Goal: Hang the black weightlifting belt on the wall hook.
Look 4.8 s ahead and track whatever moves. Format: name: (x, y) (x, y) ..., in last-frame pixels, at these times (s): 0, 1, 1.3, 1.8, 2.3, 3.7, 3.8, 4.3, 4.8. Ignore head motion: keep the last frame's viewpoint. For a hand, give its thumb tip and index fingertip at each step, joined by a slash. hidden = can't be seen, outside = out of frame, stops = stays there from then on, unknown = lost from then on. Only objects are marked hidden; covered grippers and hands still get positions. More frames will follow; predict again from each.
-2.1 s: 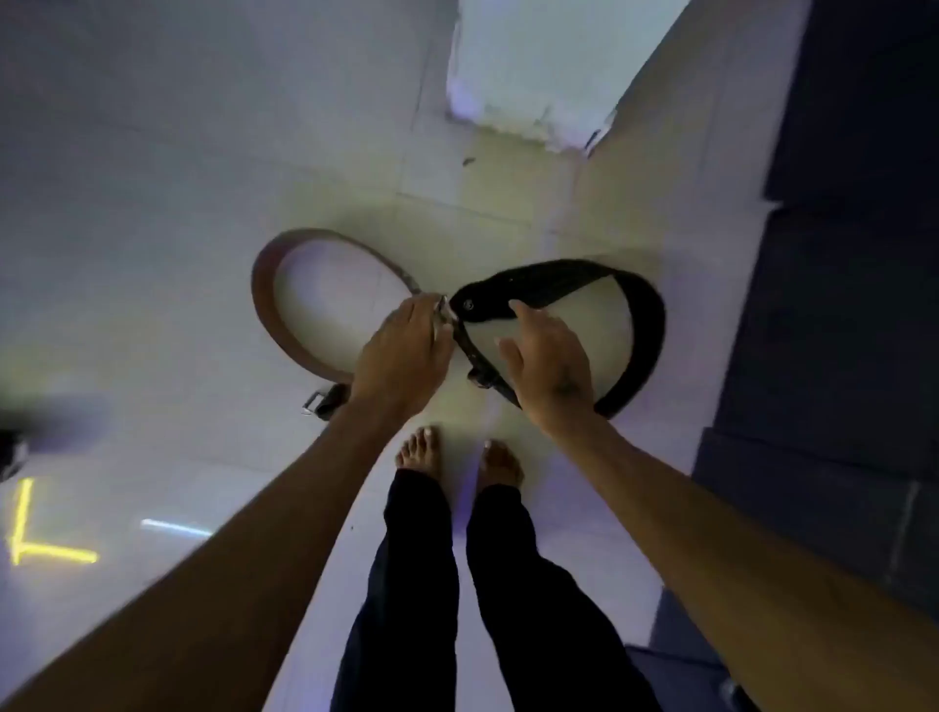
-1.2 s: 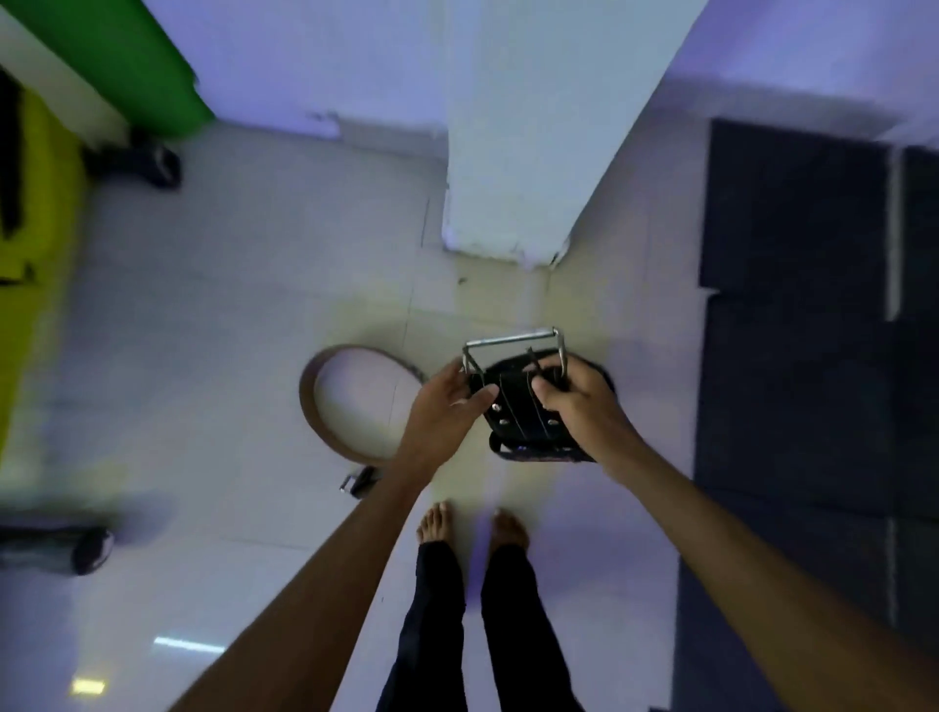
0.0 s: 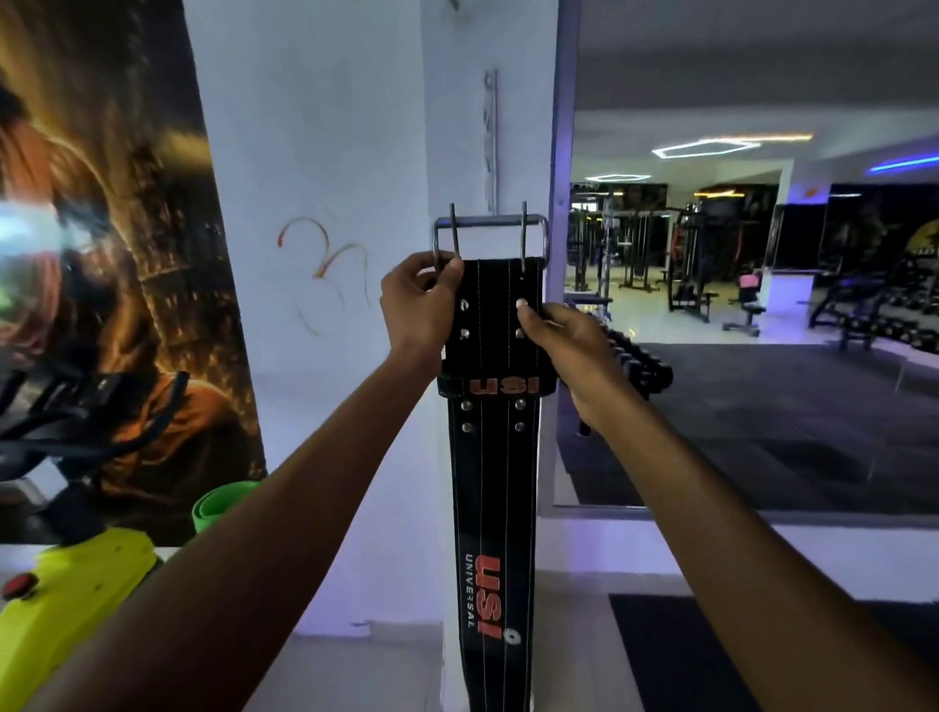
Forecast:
black USI weightlifting belt: (494, 506) (497, 460) (490, 462) (479, 450) (489, 451) (507, 467) (507, 461) (506, 468) (528, 479)
left hand: (456, 266)/(460, 265) (448, 177)/(449, 180) (438, 176)/(439, 179) (419, 168)/(422, 171) (440, 164)/(442, 167) (486, 417)/(490, 407) (493, 452)/(500, 442) (473, 361)/(480, 343) (489, 347)/(505, 331)
right hand: (519, 310)/(512, 315) (512, 371)/(516, 375) (491, 534)/(501, 525) (529, 252)/(532, 239) (495, 142)/(490, 158) (532, 159)/(530, 169) (533, 152)/(530, 163) (536, 175)/(531, 187) (562, 201)/(562, 205)

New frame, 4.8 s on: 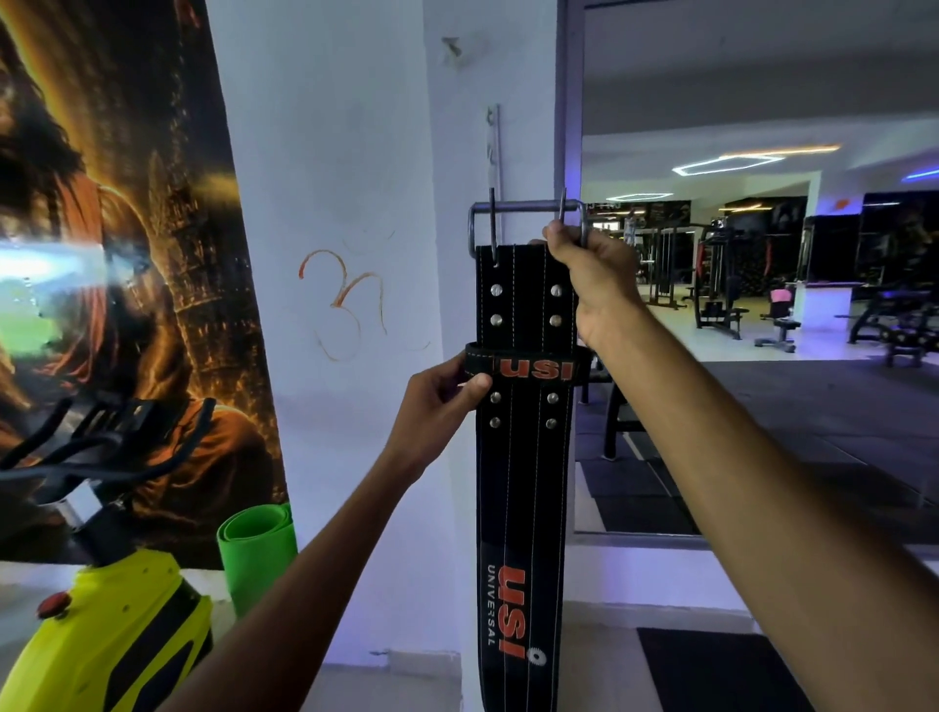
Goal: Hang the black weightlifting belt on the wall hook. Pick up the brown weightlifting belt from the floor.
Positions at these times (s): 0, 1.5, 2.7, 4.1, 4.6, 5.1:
black USI weightlifting belt: (524, 506) (486, 336) (487, 326) (372, 292) stops
left hand: (479, 375)/(496, 359) (476, 258)/(478, 253) (479, 252)/(472, 246) (403, 601)/(407, 591) outside outside
right hand: (546, 233)/(545, 237) (506, 242)/(506, 247) (504, 241)/(513, 241) (468, 599)/(466, 578) outside outside

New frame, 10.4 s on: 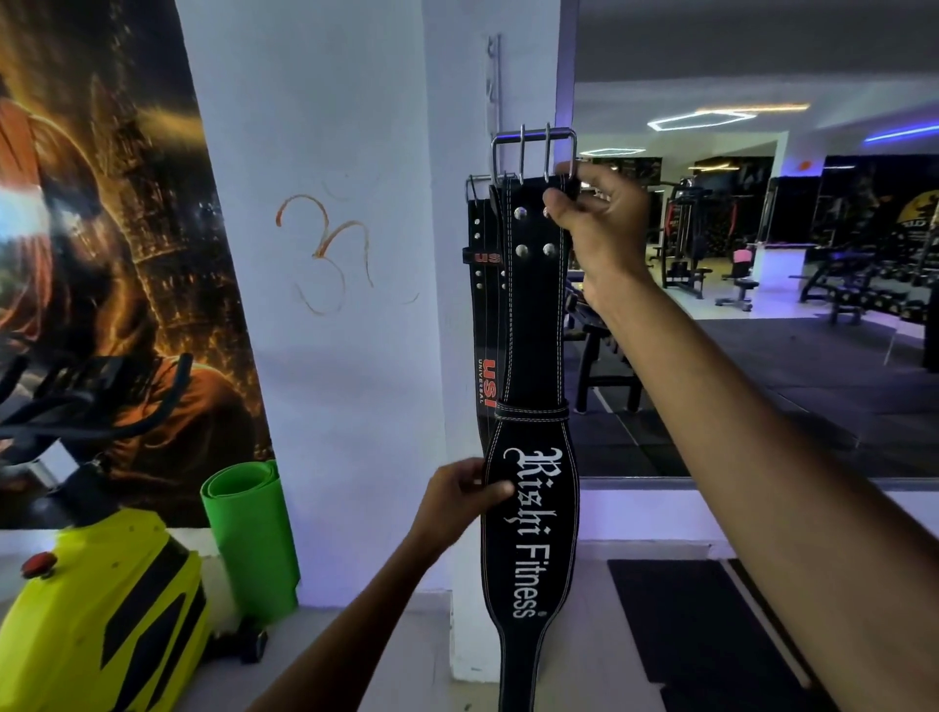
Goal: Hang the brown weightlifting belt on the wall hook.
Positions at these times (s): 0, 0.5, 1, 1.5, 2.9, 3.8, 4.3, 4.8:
brown-lined Rishi Fitness weightlifting belt: (531, 462) (534, 459) (523, 473) (559, 471) (495, 277) (492, 247) stops
left hand: (512, 491)/(508, 477) (510, 539)/(517, 521) (492, 277)/(483, 272) (541, 236)/(542, 211) (486, 151)/(483, 129) (479, 111)/(473, 95) (482, 100)/(481, 115) (482, 103)/(479, 118)
right hand: (549, 209)/(558, 178) (546, 203)/(557, 169) (544, 225)/(562, 195) (578, 238)/(580, 206) (509, 150)/(515, 121) (496, 110)/(505, 90) (494, 93)/(503, 93) (495, 87)/(502, 112)

